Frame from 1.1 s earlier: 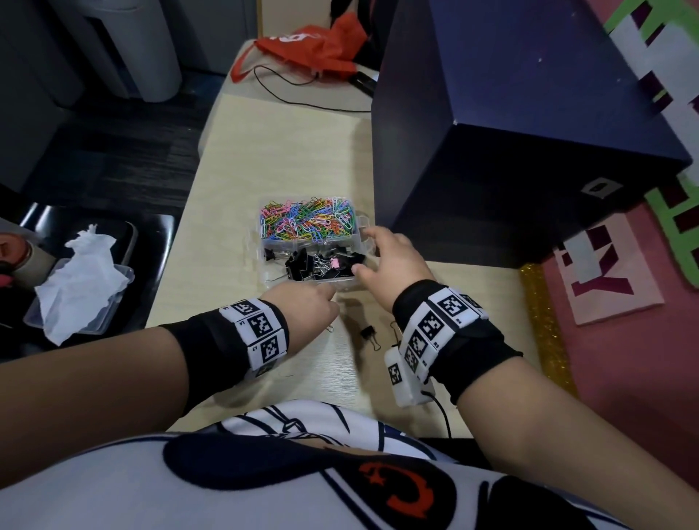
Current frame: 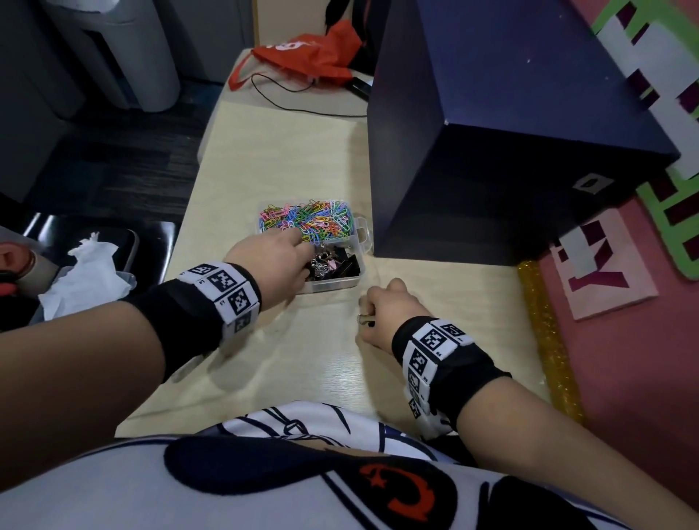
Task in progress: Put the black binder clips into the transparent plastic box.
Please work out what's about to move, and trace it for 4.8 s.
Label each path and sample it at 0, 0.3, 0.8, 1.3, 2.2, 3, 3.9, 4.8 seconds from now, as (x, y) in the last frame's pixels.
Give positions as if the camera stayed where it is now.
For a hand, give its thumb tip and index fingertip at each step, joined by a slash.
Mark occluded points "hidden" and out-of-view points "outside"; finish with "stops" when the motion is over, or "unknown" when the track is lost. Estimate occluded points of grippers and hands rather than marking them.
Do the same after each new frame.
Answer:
transparent plastic box of clips: (312, 245) (316, 251) (322, 268) (324, 282) (339, 288) (342, 289) stops
black binder clip: (367, 320) (378, 301) (385, 295) (391, 305) hidden hidden hidden hidden
left hand: (311, 265)/(309, 252) (323, 294)/(309, 300) (288, 240)/(292, 222) (267, 239)/(271, 240) (286, 271)/(282, 270) (328, 289)/(338, 265) (326, 292)/(337, 260) (321, 285)/(302, 238)
right hand: (363, 328)/(368, 312) (367, 313)/(380, 298) (375, 308)/(389, 285) (388, 312)/(396, 291) (358, 283)/(358, 272) (371, 299)/(349, 274) (390, 303)/(362, 281) (383, 318)/(394, 316)

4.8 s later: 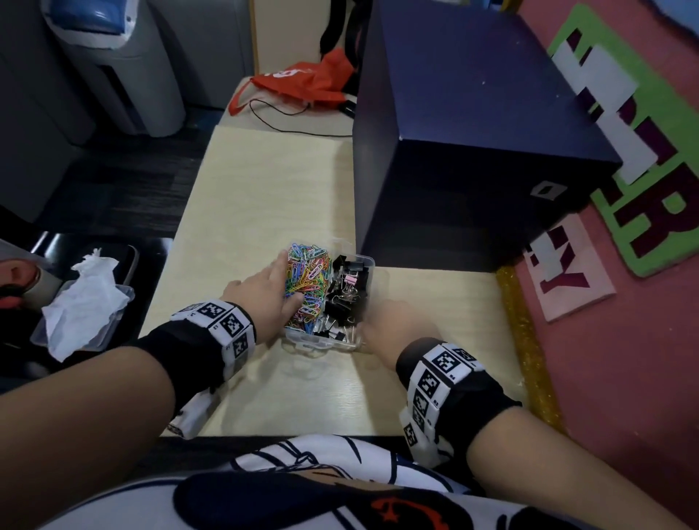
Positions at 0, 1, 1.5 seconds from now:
transparent plastic box of clips: (327, 296) (340, 308) (341, 315)
left hand: (301, 291)/(284, 247) (291, 302)/(288, 287) (294, 316)/(284, 305)
right hand: (361, 321)/(373, 320) (390, 325)/(380, 298) (395, 323)/(391, 301)

